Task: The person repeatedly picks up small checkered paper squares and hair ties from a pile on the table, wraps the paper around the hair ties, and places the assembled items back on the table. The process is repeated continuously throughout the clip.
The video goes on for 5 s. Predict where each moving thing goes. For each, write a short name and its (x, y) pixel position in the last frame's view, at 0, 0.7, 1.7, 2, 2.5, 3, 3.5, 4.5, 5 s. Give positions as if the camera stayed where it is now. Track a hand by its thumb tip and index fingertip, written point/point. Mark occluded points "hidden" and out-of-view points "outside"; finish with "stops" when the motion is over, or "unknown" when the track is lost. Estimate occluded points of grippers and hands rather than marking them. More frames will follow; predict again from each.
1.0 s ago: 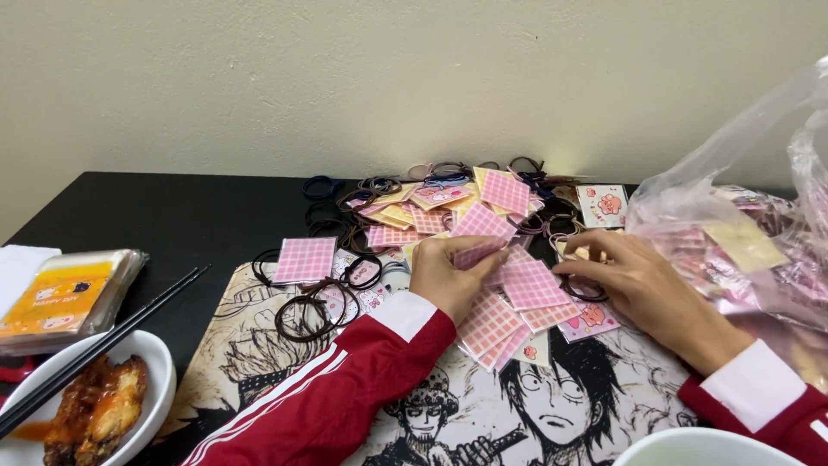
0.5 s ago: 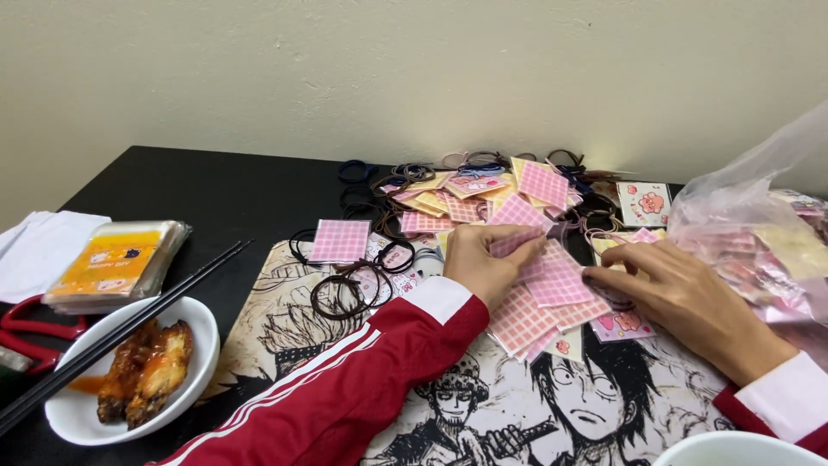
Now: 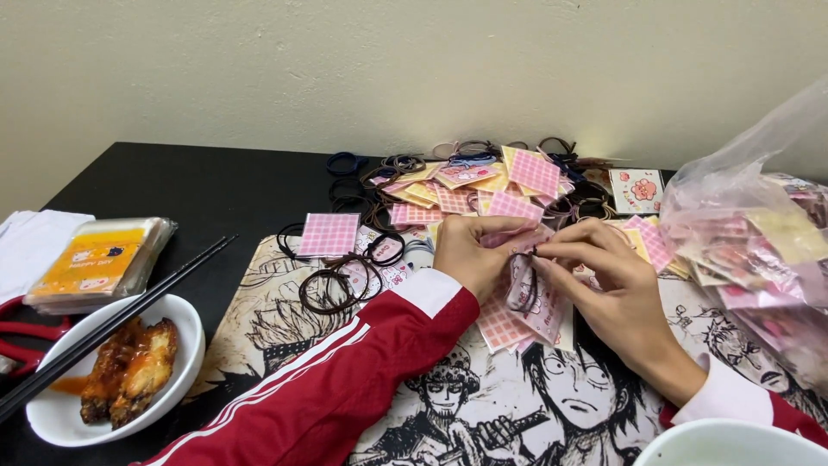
pink checkered packet: (515, 239) (501, 218) (528, 246) (525, 242) (522, 237) (545, 238) (552, 238) (554, 234) (540, 244)
dark brown hair tie: (521, 281) (533, 302) (556, 263) (565, 260) (572, 238) (601, 238) (603, 237) hidden hidden
pink cartoon packet with checkered back: (541, 265) (519, 259) (558, 314) stops
left hand: (539, 241)/(534, 220) (516, 218)/(508, 200) (554, 252)/(555, 231) (555, 255)/(552, 230) (553, 251)/(547, 223) (557, 251)/(549, 229) (550, 243)/(540, 221) (553, 234)/(542, 213) (556, 238)/(549, 228)
right hand: (542, 269)/(537, 247) (547, 283)/(532, 271) (576, 239)/(586, 225) (571, 246)/(573, 230) (558, 250)/(551, 237) (573, 238)/(574, 226) (563, 231)/(557, 235) (544, 261)/(539, 236) (578, 232)/(585, 214)

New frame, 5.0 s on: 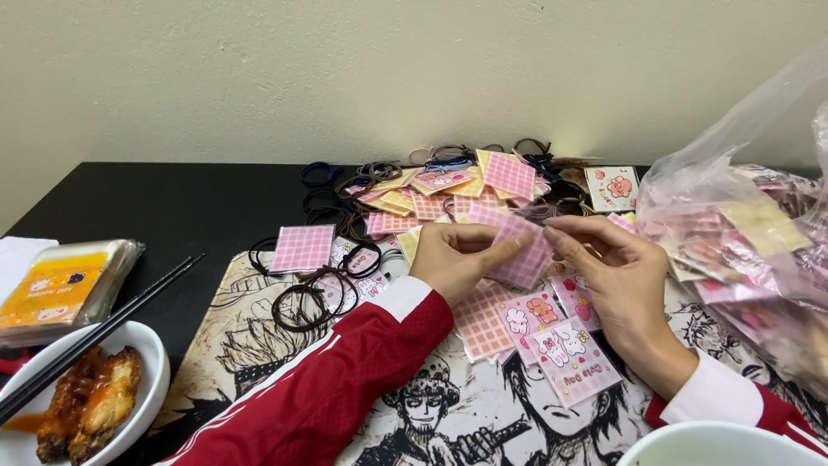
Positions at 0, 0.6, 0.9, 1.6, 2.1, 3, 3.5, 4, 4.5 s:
left hand: (529, 242)/(523, 231) (511, 224)/(512, 218) (518, 225)/(515, 216) (519, 225)/(517, 217) (518, 228)/(518, 218) (520, 234)/(518, 223) (522, 239)/(520, 224) (525, 247)/(521, 227) (528, 251)/(525, 232)
right hand: (550, 235)/(556, 216) (567, 221)/(564, 216) (568, 210)/(541, 226) (555, 222)/(548, 224) (552, 222)/(547, 224) (553, 221)/(548, 227) (552, 223)/(549, 225) (555, 225)/(551, 225) (561, 239)/(558, 224)

